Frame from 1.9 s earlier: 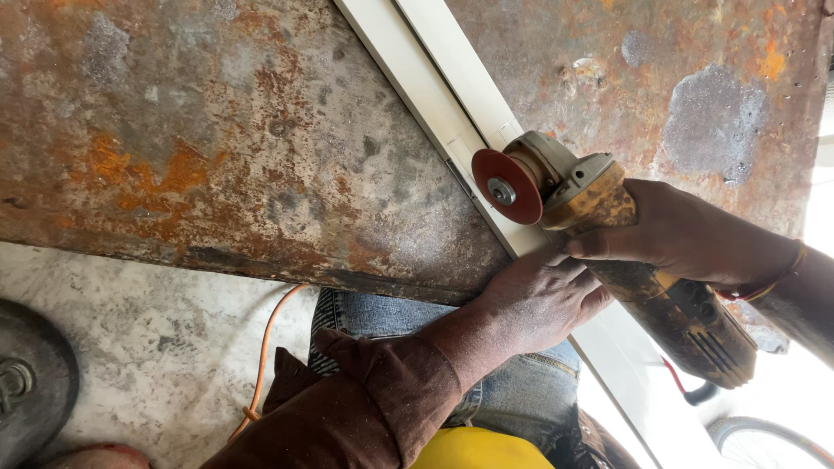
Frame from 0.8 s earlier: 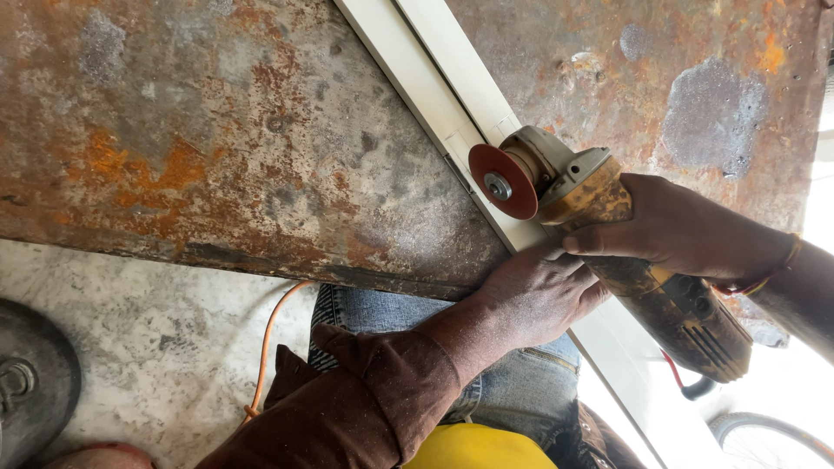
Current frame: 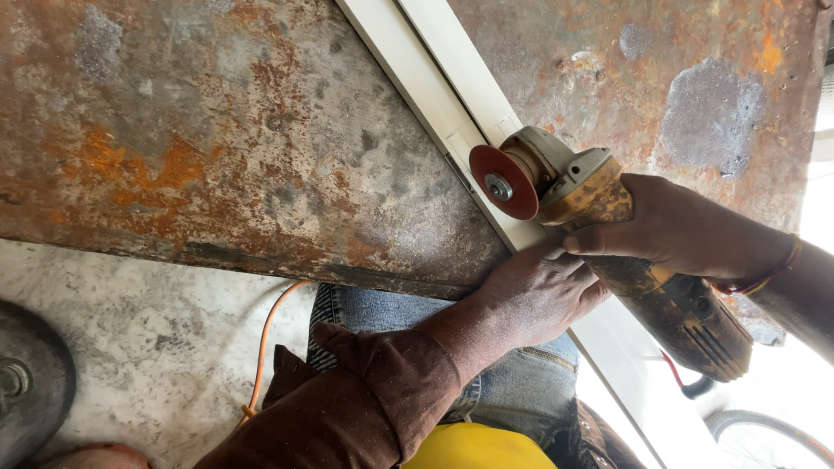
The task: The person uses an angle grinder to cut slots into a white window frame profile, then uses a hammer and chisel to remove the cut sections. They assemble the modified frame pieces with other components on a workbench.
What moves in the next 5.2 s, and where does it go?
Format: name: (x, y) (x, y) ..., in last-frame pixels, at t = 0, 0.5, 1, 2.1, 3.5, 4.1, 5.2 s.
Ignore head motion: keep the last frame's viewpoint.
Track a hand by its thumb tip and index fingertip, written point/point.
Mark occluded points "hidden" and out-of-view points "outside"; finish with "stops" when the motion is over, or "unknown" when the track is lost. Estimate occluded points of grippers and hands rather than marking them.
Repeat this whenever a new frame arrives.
yellow angle grinder with red disc: (610, 242) (608, 234) (606, 227) (594, 214) (594, 265) (584, 262) (582, 254)
long white window frame profile: (477, 176) (479, 174) (481, 171) (481, 170) (451, 186) (444, 183) (445, 179)
left hand: (586, 305)/(610, 267) (590, 308)/(621, 266) (593, 309)/(614, 270) (599, 309)/(628, 264) (546, 328)/(551, 304) (543, 317)/(539, 293) (545, 317)/(541, 290)
right hand: (567, 249)/(576, 224) (573, 241)/(570, 217) (565, 232)/(571, 212) (550, 220)/(571, 204) (550, 269)/(565, 251) (542, 265)/(550, 244) (541, 258)/(548, 235)

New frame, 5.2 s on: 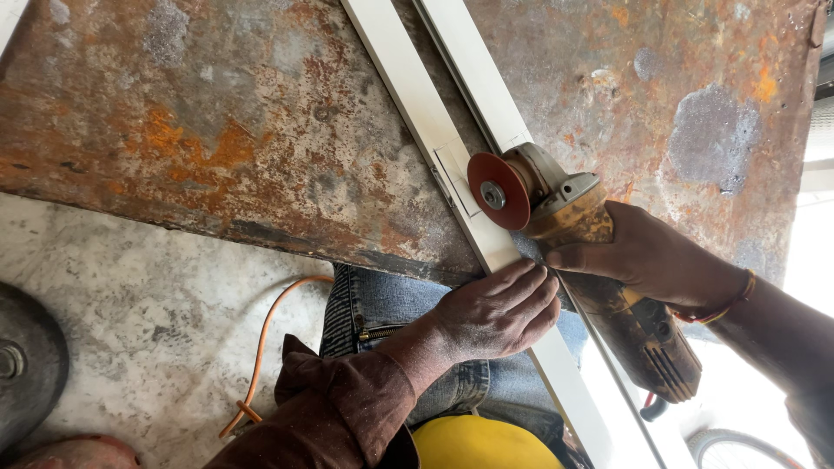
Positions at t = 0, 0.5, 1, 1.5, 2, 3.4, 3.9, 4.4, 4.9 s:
yellow angle grinder with red disc: (589, 258) (589, 257) (589, 256) (586, 248) (585, 237) (580, 227) (645, 232) (741, 277) (656, 260)
long white window frame profile: (513, 139) (513, 139) (513, 139) (513, 139) (513, 139) (513, 139) (513, 139) (563, 181) (559, 177)
left hand: (551, 319)/(547, 293) (552, 318)/(548, 293) (552, 320)/(550, 294) (552, 324)/(552, 297) (554, 327)/(553, 299) (560, 328)/(556, 299) (559, 324)/(566, 300) (602, 363)/(619, 294) (572, 356)/(600, 308)
right hand: (551, 260)/(555, 241) (550, 261)/(555, 242) (550, 258)/(553, 239) (548, 251)/(547, 230) (549, 241)/(563, 227) (541, 231)/(552, 214) (617, 242)/(602, 212) (721, 284)/(698, 260) (622, 262)/(619, 234)

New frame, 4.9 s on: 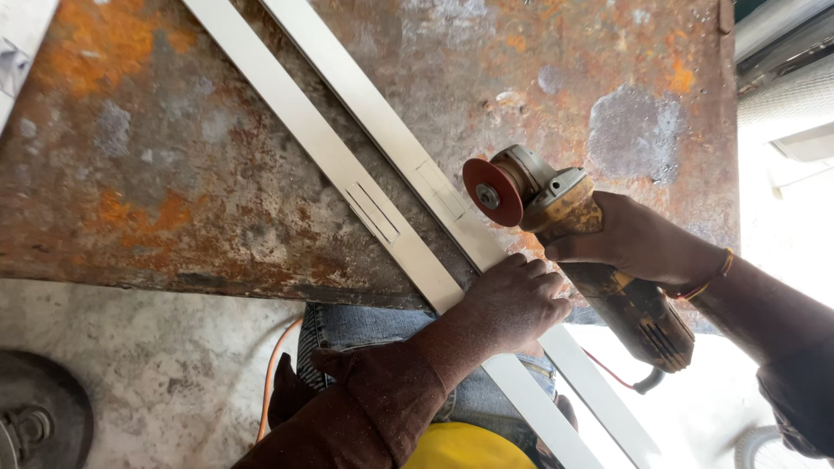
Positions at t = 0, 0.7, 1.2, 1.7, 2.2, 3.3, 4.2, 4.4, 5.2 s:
yellow angle grinder with red disc: (584, 248) (567, 236) (565, 237) (562, 236) (560, 235) (558, 236) (556, 232) (554, 229) (545, 222)
long white window frame profile: (443, 191) (430, 182) (426, 182) (426, 181) (426, 181) (425, 181) (427, 181) (429, 182) (418, 189)
left hand: (534, 356)/(553, 303) (540, 326)/(556, 300) (543, 323)/(560, 297) (542, 323)/(561, 296) (541, 327)/(557, 299) (540, 332)/(561, 296) (550, 316)/(559, 300) (544, 323)/(552, 306) (545, 327)/(562, 303)
right hand: (549, 255)/(550, 228) (535, 247)/(542, 222) (533, 249)/(541, 223) (532, 247)/(541, 224) (532, 247)/(542, 222) (529, 248)/(542, 220) (526, 243)/(533, 220) (524, 241)/(529, 219) (518, 236)/(523, 214)

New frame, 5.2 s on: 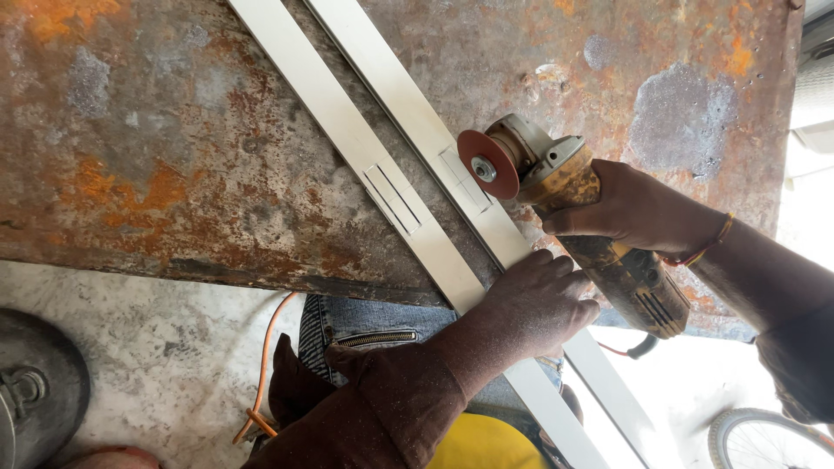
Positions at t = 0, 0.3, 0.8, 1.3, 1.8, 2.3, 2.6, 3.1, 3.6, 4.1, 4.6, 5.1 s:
yellow angle grinder with red disc: (579, 219) (577, 214) (573, 209) (572, 208) (599, 234) (596, 247) (596, 246) (597, 246) (595, 244) (594, 243) (594, 242) (591, 234)
left hand: (564, 328)/(585, 306) (561, 335)/(579, 309) (559, 338)/(579, 310) (569, 326)/(577, 312) (568, 319)/(587, 298) (558, 336)/(566, 310) (559, 332)/(564, 311) (561, 330)/(562, 310) (561, 331)/(564, 310) (559, 331)/(562, 311) (560, 332)/(562, 311) (562, 318)/(568, 306)
right hand: (549, 231)/(554, 207) (548, 227)/(555, 202) (543, 221)/(552, 197) (550, 221)/(549, 197) (565, 241)/(572, 221) (560, 252)/(567, 227) (560, 252)/(567, 226) (559, 253)/(568, 225) (559, 253)/(568, 223) (560, 253)/(570, 224) (558, 253)/(572, 221) (558, 245)/(567, 218)

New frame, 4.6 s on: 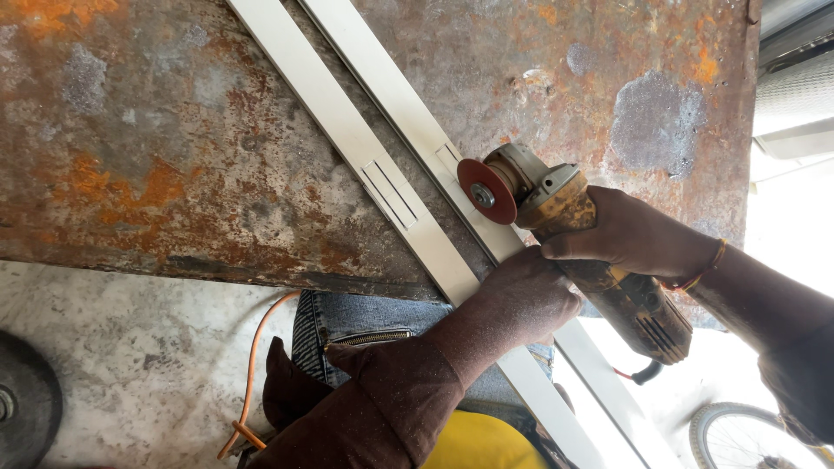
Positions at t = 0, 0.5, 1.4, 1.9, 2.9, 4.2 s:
yellow angle grinder with red disc: (577, 244) (575, 235) (571, 233) (567, 228) (556, 223) outside
long white window frame profile: (460, 176) (464, 177) (465, 178) (466, 179) (464, 182) (483, 207)
left hand: (546, 331)/(547, 311) (547, 318)/(553, 306) (554, 315)/(556, 306) (555, 319)/(549, 317) (553, 317)/(551, 313) (773, 465)/outside
right hand: (545, 254)/(556, 224) (544, 246)/(551, 221) (540, 243)/(546, 213) (538, 242)/(539, 213) (528, 235)/(531, 205) outside

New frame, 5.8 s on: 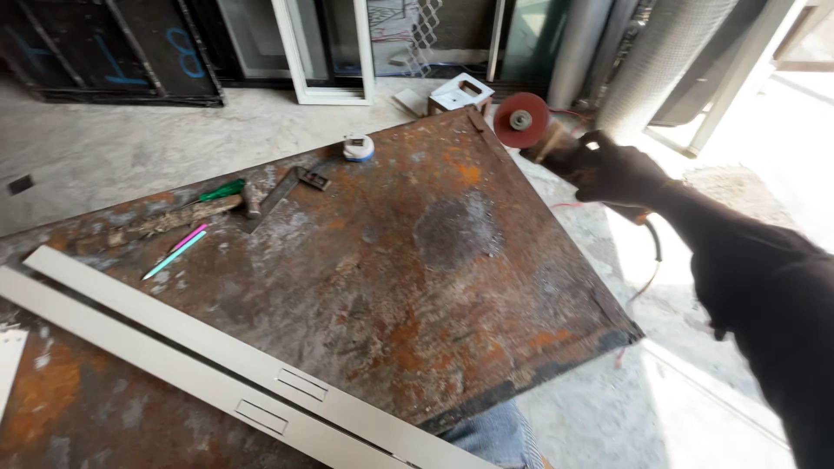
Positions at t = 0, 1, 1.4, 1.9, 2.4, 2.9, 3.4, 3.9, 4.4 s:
yellow angle grinder with red disc: (573, 156) (478, 189) stops
long white window frame profile: (262, 417) (262, 417) (262, 417) (279, 411) (301, 406) (324, 378) (335, 342) (338, 359) (350, 360)
long white window frame profile: (302, 386) (302, 386) (302, 386) (302, 386) (334, 384) (344, 354) (347, 317) (353, 326) (354, 327)
wooden-handled hammer: (180, 219) (180, 219) (180, 219) (180, 219) (180, 219) (180, 219) (180, 219) (180, 219) (255, 201)
green-handled chisel: (215, 194) (215, 194) (215, 194) (215, 194) (215, 194) (215, 194) (215, 194) (234, 184) (261, 182)
right hand: (579, 199)/(581, 145) (517, 240)/(517, 227) (508, 270)/(512, 264) (519, 457)/(519, 436) outside/(518, 425) (563, 459)/(510, 388) (540, 405)/(501, 340) (534, 374)/(509, 327) (557, 416)/(515, 374)

